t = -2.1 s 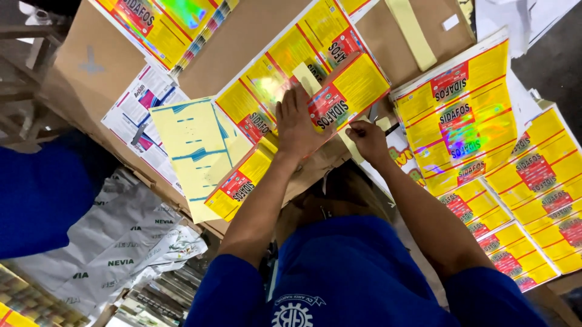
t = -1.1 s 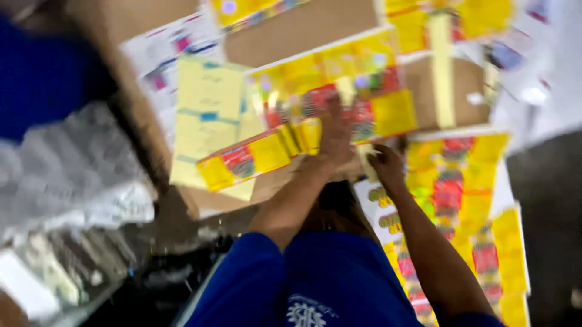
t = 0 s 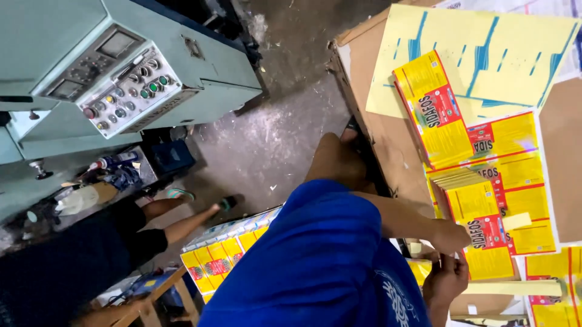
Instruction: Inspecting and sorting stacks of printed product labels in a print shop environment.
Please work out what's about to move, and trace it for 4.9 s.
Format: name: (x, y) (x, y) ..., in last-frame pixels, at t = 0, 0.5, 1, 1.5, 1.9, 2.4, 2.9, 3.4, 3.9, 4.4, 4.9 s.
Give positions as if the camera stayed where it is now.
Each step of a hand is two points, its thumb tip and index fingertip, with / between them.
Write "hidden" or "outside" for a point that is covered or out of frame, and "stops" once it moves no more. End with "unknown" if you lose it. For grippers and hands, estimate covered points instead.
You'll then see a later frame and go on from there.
small piece of clear tape: hidden hidden (493, 273) (499, 287) (509, 297) (510, 301) (508, 300) (509, 298) (511, 301) stops
left hand: (452, 255)/(456, 247) (462, 259)/(460, 248) (485, 267)/(479, 262) (499, 279)/(496, 277) (510, 295)/(504, 288) (512, 301)/(509, 294) (506, 295)/(503, 286) (513, 297)/(510, 292) (516, 300)/(514, 297) (521, 303)/(519, 298) (517, 300)/(519, 296)
right hand: (451, 251)/(456, 247) (468, 255)/(468, 254) (494, 279)/(487, 274) (496, 285)/(493, 281) (502, 293)/(503, 288) (502, 296)/(505, 292) (507, 298)/(512, 297) (509, 301)/(513, 303) (507, 301)/(516, 305) (510, 301)/(514, 303) (513, 304)/(513, 303)

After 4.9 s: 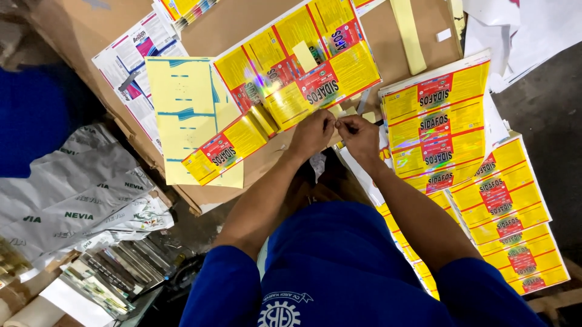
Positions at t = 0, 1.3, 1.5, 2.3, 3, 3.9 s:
right hand: (338, 124)/(339, 121) (334, 126)/(339, 109) (333, 127)/(335, 121) (336, 127)/(335, 119) (336, 125)/(337, 118) (338, 121)/(350, 113)

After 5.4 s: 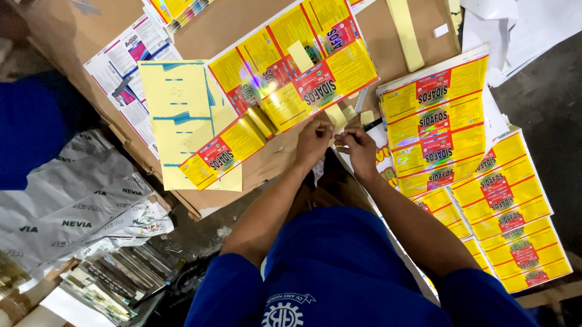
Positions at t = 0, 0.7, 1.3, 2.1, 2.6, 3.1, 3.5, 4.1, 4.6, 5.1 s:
pale yellow paper strip: (301, 57) (301, 57) (301, 57) (301, 57) (301, 57) (308, 67) stops
left hand: (331, 129)/(329, 127) (327, 129)/(327, 133) (329, 127)/(329, 131) (335, 134)/(330, 133) (312, 113)/(307, 111) (310, 77)/(301, 80) (306, 71)/(300, 75) (269, 123)/(276, 124) (267, 124)/(276, 121) (273, 123)/(269, 116)
right hand: (345, 135)/(343, 133) (344, 145)/(341, 143) (339, 127)/(344, 127) (337, 130)/(345, 126) (338, 130)/(341, 126) (338, 124)/(341, 125) (340, 122)/(342, 121) (381, 80)/(379, 65) (374, 94)/(371, 69) (373, 94)/(369, 72)

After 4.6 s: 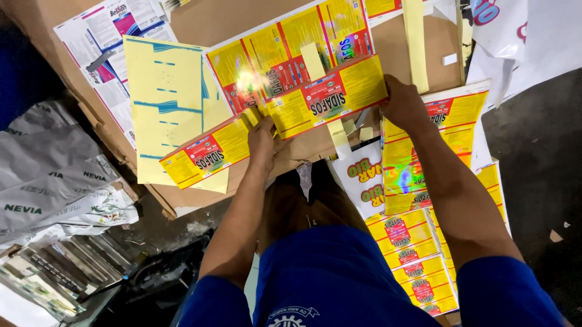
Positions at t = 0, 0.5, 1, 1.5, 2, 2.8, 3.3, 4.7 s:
pale yellow paper strip: (314, 62) (314, 62) (314, 62) (314, 62) (313, 64) (314, 64) (323, 89) (321, 90)
left hand: (269, 118)/(278, 116) (276, 118)/(271, 110) (320, 128)/(316, 106) (320, 102)/(308, 78) (317, 131)/(309, 77) (312, 122)/(310, 77) (313, 123)/(312, 87) (317, 126)/(322, 105)
right hand: (382, 102)/(383, 75) (383, 102)/(382, 79) (376, 91)/(378, 65) (328, 61)/(331, 64) (322, 72)/(327, 66) (311, 60)/(315, 52) (333, 98)/(331, 96) (344, 124)/(339, 118)

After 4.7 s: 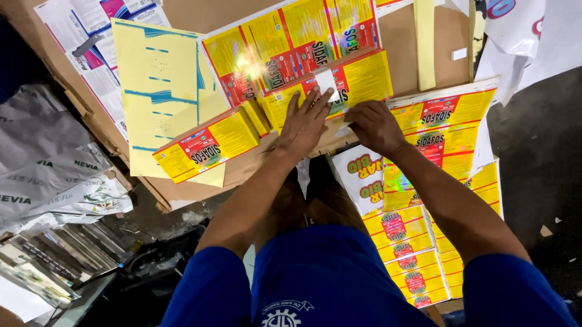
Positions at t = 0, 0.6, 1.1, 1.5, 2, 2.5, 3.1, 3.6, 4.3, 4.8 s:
pale yellow paper strip: (328, 88) (325, 96) (326, 102) (328, 102) (328, 104) (329, 104) (333, 108) (335, 105) (335, 93) (335, 93)
pale yellow paper strip: (425, 36) (425, 36) (425, 36) (425, 36) (425, 36) (425, 36) (425, 36) (425, 36) (425, 36) (438, 8)
left hand: (323, 126)/(329, 104) (329, 120)/(327, 110) (327, 116)/(328, 108) (329, 111)/(328, 105) (330, 114)/(328, 103) (331, 106)/(328, 86) (329, 106)/(328, 86) (328, 91)/(330, 79) (319, 78)/(321, 66) (299, 133)/(298, 115)
right hand: (351, 126)/(348, 120) (342, 112)/(341, 106) (340, 112)/(341, 105) (338, 111)/(342, 105) (338, 112)/(343, 106) (338, 112)/(344, 106) (337, 113)/(345, 104) (340, 101)/(349, 97) (423, 57)/(447, 42) (423, 60)/(436, 54)

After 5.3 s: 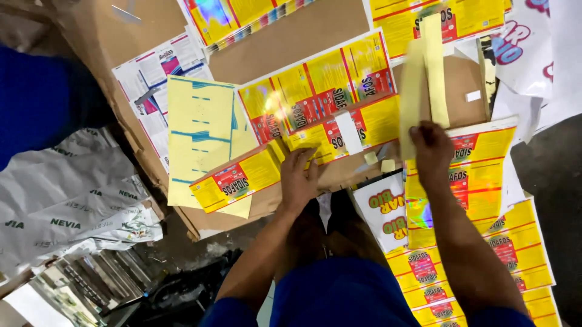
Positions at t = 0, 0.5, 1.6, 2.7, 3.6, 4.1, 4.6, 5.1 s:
pale yellow paper strip: (411, 100) (362, 140) (357, 146) (328, 135) stops
staggered stack of yellow SIDAFOS labels: (236, 180) (236, 180) (236, 180) (236, 180) (237, 191) (233, 194) stops
left hand: (315, 161)/(313, 149) (360, 161)/(350, 124) (359, 162)/(351, 119) (232, 195)/(226, 193) stops
right hand: (413, 129)/(418, 127) (366, 170)/(370, 168) (363, 163)/(366, 162) (284, 189)/(277, 174) (266, 183)/(263, 164) (252, 198)/(251, 176) (246, 201)/(244, 178) (247, 200)/(243, 178)

